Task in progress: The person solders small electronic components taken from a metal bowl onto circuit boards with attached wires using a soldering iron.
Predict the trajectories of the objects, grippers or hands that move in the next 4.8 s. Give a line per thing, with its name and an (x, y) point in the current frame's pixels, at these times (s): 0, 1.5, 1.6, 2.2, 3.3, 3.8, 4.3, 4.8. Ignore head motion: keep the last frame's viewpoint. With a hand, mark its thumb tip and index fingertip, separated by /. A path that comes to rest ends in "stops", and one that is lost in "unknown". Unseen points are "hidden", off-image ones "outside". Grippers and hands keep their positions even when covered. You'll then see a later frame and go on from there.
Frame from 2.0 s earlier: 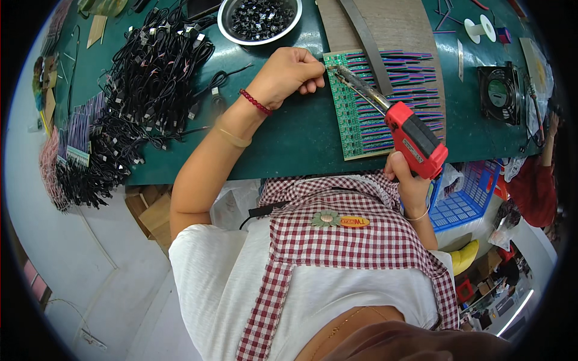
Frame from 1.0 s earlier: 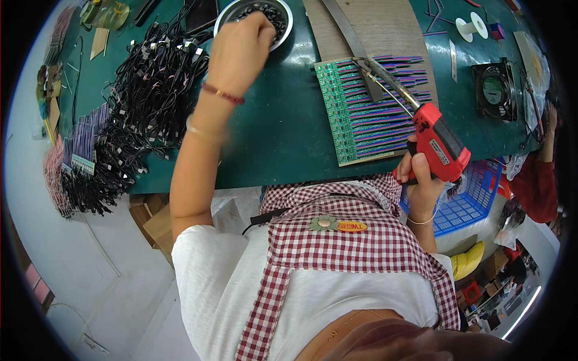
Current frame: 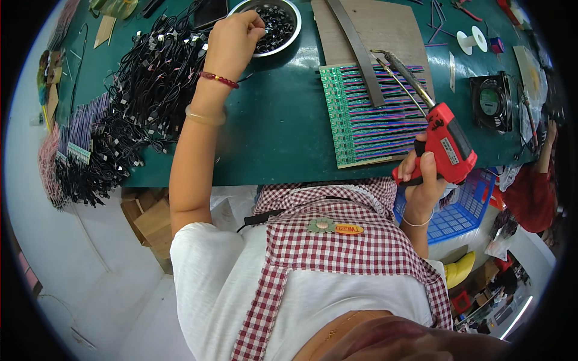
red and black soldering gun: (443, 134) (413, 146) (413, 146) (406, 145) (400, 144) (412, 148) (408, 147) (407, 147)
small black connector: (266, 30) (321, 87) stops
left hand: (260, 29)/(259, 23) (320, 87)/(315, 95) stops
right hand: (428, 152)/(421, 135) (392, 167)/(398, 149) (392, 168)/(397, 150) (386, 167)/(389, 156) (382, 167)/(384, 165) (389, 168)/(392, 159) (387, 169)/(392, 156) (387, 169)/(391, 153)

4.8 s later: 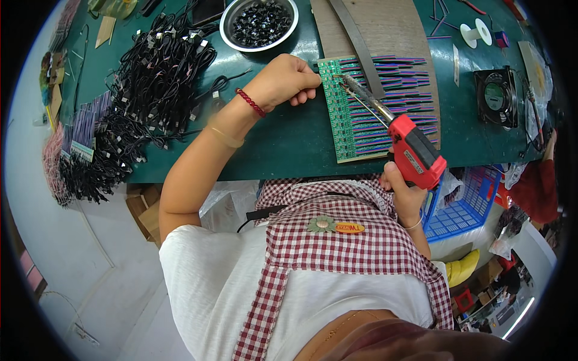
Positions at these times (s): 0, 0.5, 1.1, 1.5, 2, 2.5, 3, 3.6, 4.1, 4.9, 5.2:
red and black soldering gun: (409, 143) (425, 141) (442, 135) (399, 118) (378, 132) (429, 133) (412, 144) (404, 149) (404, 148) (403, 152) (411, 153)
small black connector: hidden hidden (260, 23) (304, 66) (376, 159) (323, 105) (324, 88) (325, 89) hidden hidden (325, 88)
left hand: (319, 81)/(311, 88) (278, 30)/(272, 30) (257, 22)/(255, 16) (347, 122)/(343, 122) (353, 154)/(350, 148) (319, 107)/(316, 112) (323, 91)/(318, 99) (323, 92)/(317, 99) unknown
right hand: (389, 165)/(393, 149) (400, 161)/(405, 146) (417, 156)/(419, 140) (382, 148)/(387, 133) (369, 159)/(382, 134) (401, 157)/(401, 147) (393, 168)/(393, 166) (390, 169)/(387, 174) (391, 169)/(389, 174) (389, 172)/(389, 168) (394, 173)/(395, 160)

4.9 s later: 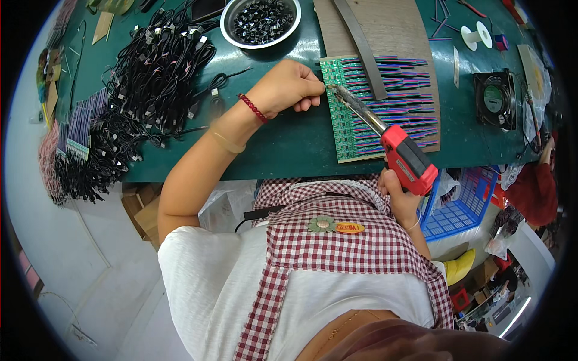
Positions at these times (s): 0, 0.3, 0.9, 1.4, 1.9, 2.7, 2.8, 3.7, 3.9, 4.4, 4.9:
red and black soldering gun: (402, 151) (410, 152) (409, 149) (414, 151) (427, 147) (405, 127) (406, 130) (422, 143) (420, 155) (405, 157) (402, 156)
small black connector: hidden hidden hidden hidden hidden (369, 160) (369, 160) (326, 96) stops
right hand: (387, 171)/(387, 166) (392, 171)/(394, 159) (392, 170)/(393, 156) (396, 169)/(397, 154) (408, 167)/(408, 151) (371, 162)/(381, 139) (373, 160)/(377, 152) (398, 165)/(404, 144) (395, 175)/(400, 158) (389, 177)/(394, 159) (388, 175)/(390, 172)

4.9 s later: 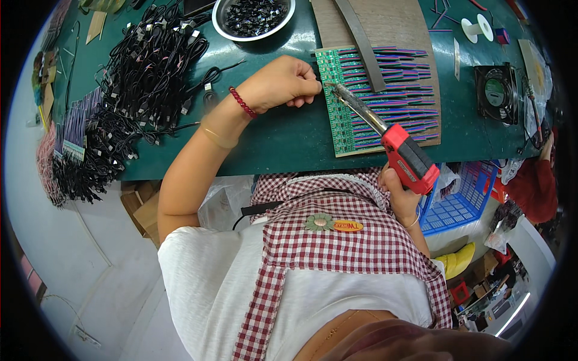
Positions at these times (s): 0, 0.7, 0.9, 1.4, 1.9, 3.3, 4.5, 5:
red and black soldering gun: (402, 150) (403, 153) (410, 154) (415, 153) (431, 141) (406, 114) (423, 134) (423, 151)
small black connector: hidden hidden hidden hidden hidden (352, 126) (324, 101) (320, 95)
left hand: (320, 88)/(310, 93) (322, 87)/(310, 93) (322, 87)/(310, 93) (318, 88)/(307, 94) (255, 32)/(247, 31) (350, 123)/(346, 118) (323, 103)/(321, 110) (315, 97)/(315, 101)
right hand: (387, 169)/(389, 165) (385, 173)/(389, 159) (391, 174)/(395, 158) (396, 171)/(398, 153) (413, 160)/(409, 142) (365, 151)/(372, 130) (387, 158)/(395, 137) (394, 172)/(402, 149)

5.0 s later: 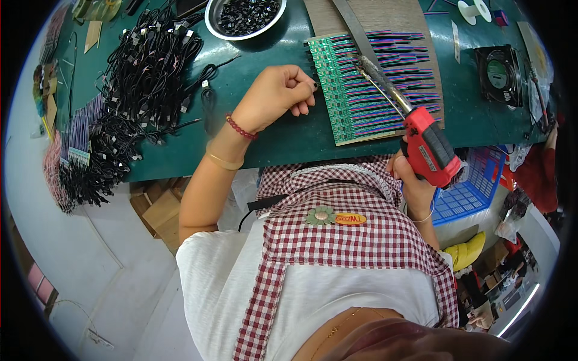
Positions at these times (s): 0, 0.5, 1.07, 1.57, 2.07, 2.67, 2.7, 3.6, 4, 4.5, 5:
red and black soldering gun: (425, 137) (414, 143) (406, 145) (405, 146) (409, 145) (420, 148) (420, 148) (532, 187) (529, 154) (480, 136) (406, 118)
right hand: (397, 159)/(405, 135) (391, 166)/(396, 143) (390, 168)/(391, 149) (388, 168)/(388, 162) (392, 167)/(393, 155) (398, 168)/(399, 148) (398, 168)/(400, 148) (520, 182)/(521, 165) (519, 141)/(515, 140) (437, 149)/(457, 131) (381, 141)/(396, 120)

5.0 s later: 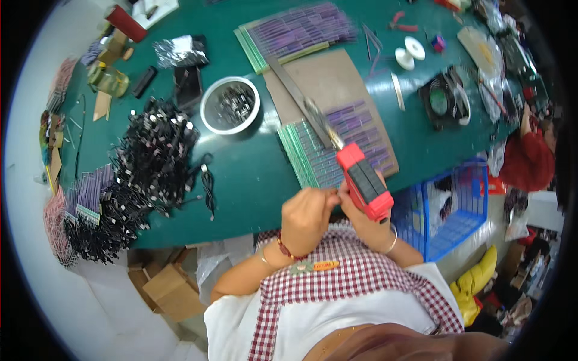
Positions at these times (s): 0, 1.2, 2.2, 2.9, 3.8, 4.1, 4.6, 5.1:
red and black soldering gun: (359, 171) (397, 175) (376, 197) (379, 195) (376, 199) stops
small black connector: (339, 192) (295, 163) stops
left hand: (336, 195)/(332, 194) (294, 165)/(293, 172) stops
right hand: (342, 195)/(350, 176) (383, 199)/(382, 198) (364, 220)/(364, 213) (368, 216)/(366, 202) (364, 222)/(364, 218) (366, 223)/(365, 220) (365, 225)/(364, 222) (367, 222)/(366, 218)

